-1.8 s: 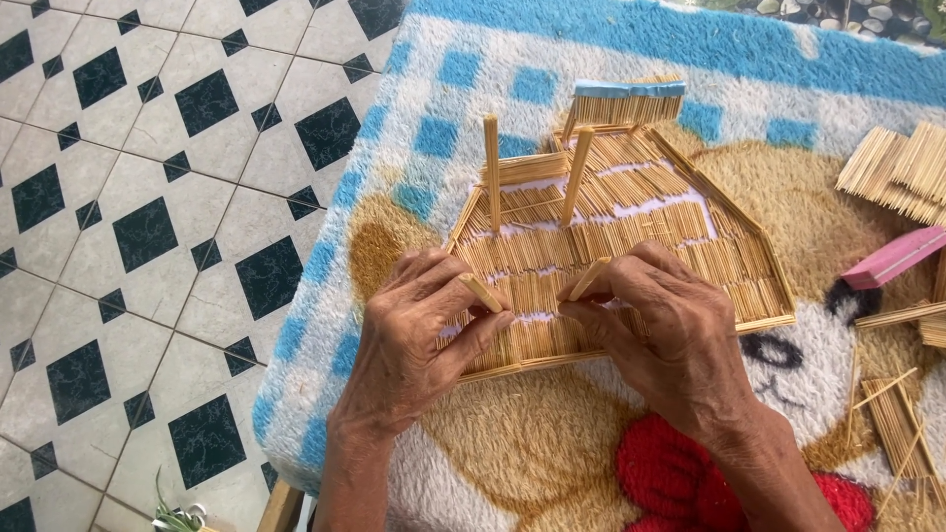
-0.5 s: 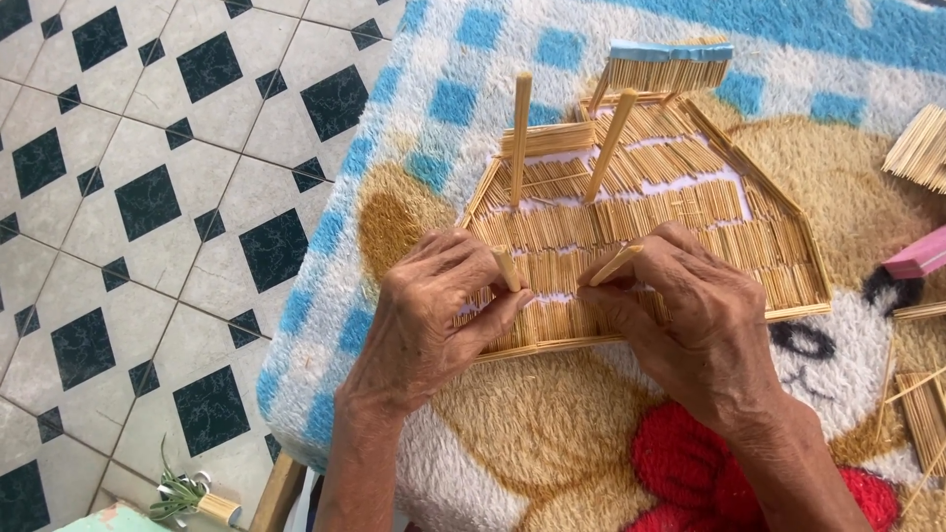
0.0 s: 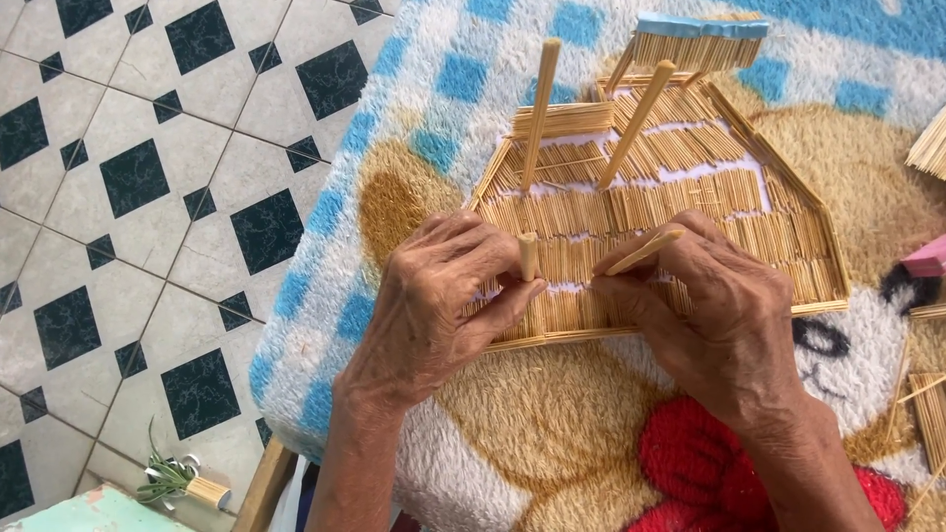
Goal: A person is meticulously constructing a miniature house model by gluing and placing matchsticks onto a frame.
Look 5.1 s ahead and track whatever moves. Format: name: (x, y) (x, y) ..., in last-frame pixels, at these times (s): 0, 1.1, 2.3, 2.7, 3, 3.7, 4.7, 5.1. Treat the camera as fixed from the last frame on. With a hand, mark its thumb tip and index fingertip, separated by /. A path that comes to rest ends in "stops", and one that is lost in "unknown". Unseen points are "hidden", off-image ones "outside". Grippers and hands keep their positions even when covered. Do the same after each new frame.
wooden stick post: (528, 257) (541, 275) (528, 293) (531, 291) (529, 291) (529, 288) stops
wooden stick post: (640, 253) (627, 275) (613, 289) (620, 287) (624, 287) (627, 285) (630, 281) (632, 279)
left hand: (540, 288)/(523, 289) (554, 308)/(531, 307) (545, 326)/(523, 334) (546, 325)/(527, 322) (543, 322)/(522, 326) (544, 322)/(523, 323) stops
right hand: (598, 293)/(615, 278) (609, 313)/(621, 301) (599, 324)/(621, 325) (600, 326)/(617, 321) (598, 328)/(618, 323) (601, 329)/(616, 318) (605, 322)/(618, 306) (600, 322)/(613, 306)

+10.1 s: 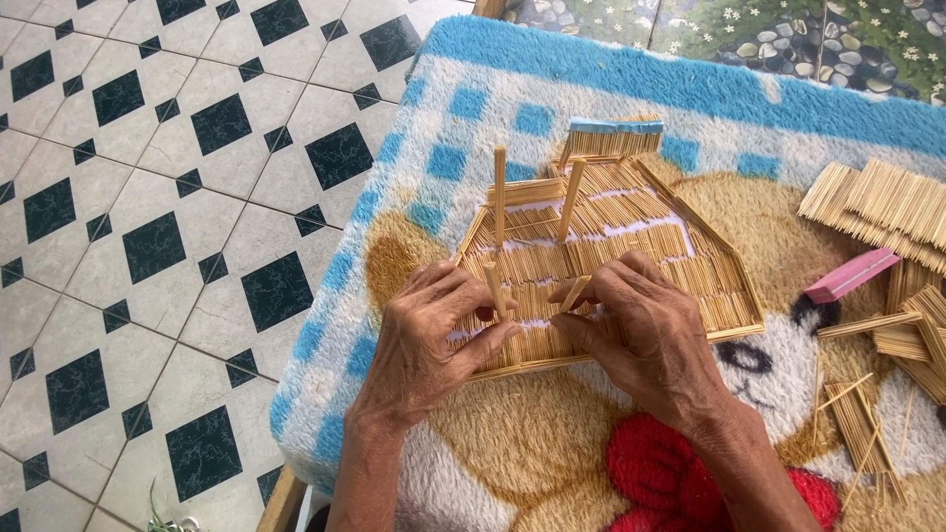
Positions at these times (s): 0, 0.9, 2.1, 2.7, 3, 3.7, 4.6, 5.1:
wooden stick post: (497, 293) (498, 300) (495, 295) (497, 298) (495, 296) (490, 298) (469, 323) (474, 321)
wooden stick post: (572, 294) (575, 288) (587, 281) (578, 284) (576, 289) (582, 279) stops
left hand: (519, 331)/(504, 322) (515, 327)/(491, 328) (508, 323)/(491, 323) (512, 326)/(496, 323) (511, 326)/(494, 326) (499, 329)/(484, 327) (486, 331)/(464, 337) (488, 327)/(464, 336)
right hand: (557, 332)/(563, 306) (556, 325)/(569, 318) (554, 327)/(564, 318) (555, 331)/(556, 306) (553, 336)/(563, 295) (712, 283)/(759, 283) (459, 340)/(461, 321) (456, 316)/(487, 312)

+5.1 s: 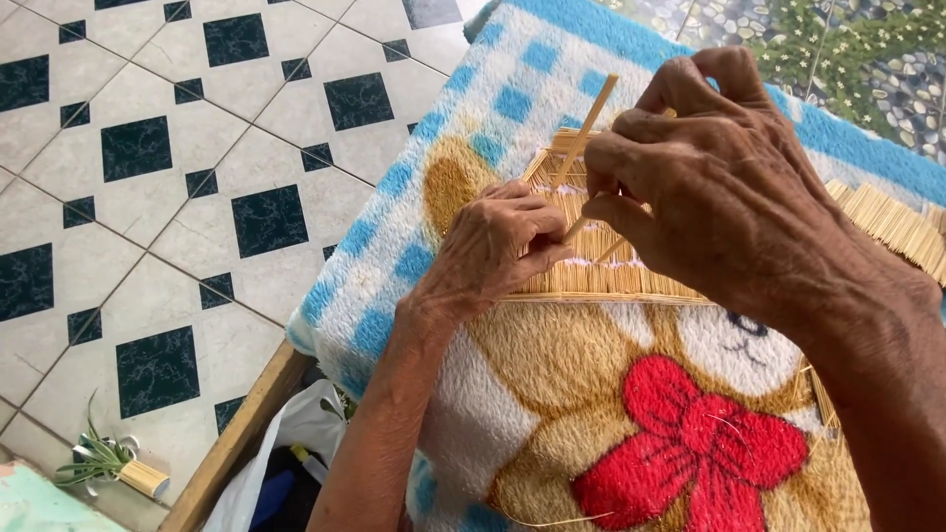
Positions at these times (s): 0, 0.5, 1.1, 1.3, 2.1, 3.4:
left hand: (567, 247)/(548, 249) (569, 250)/(548, 248) (493, 162)/(495, 151) (471, 137)/(474, 134) (460, 254)/(459, 242) (485, 261)/(476, 239)

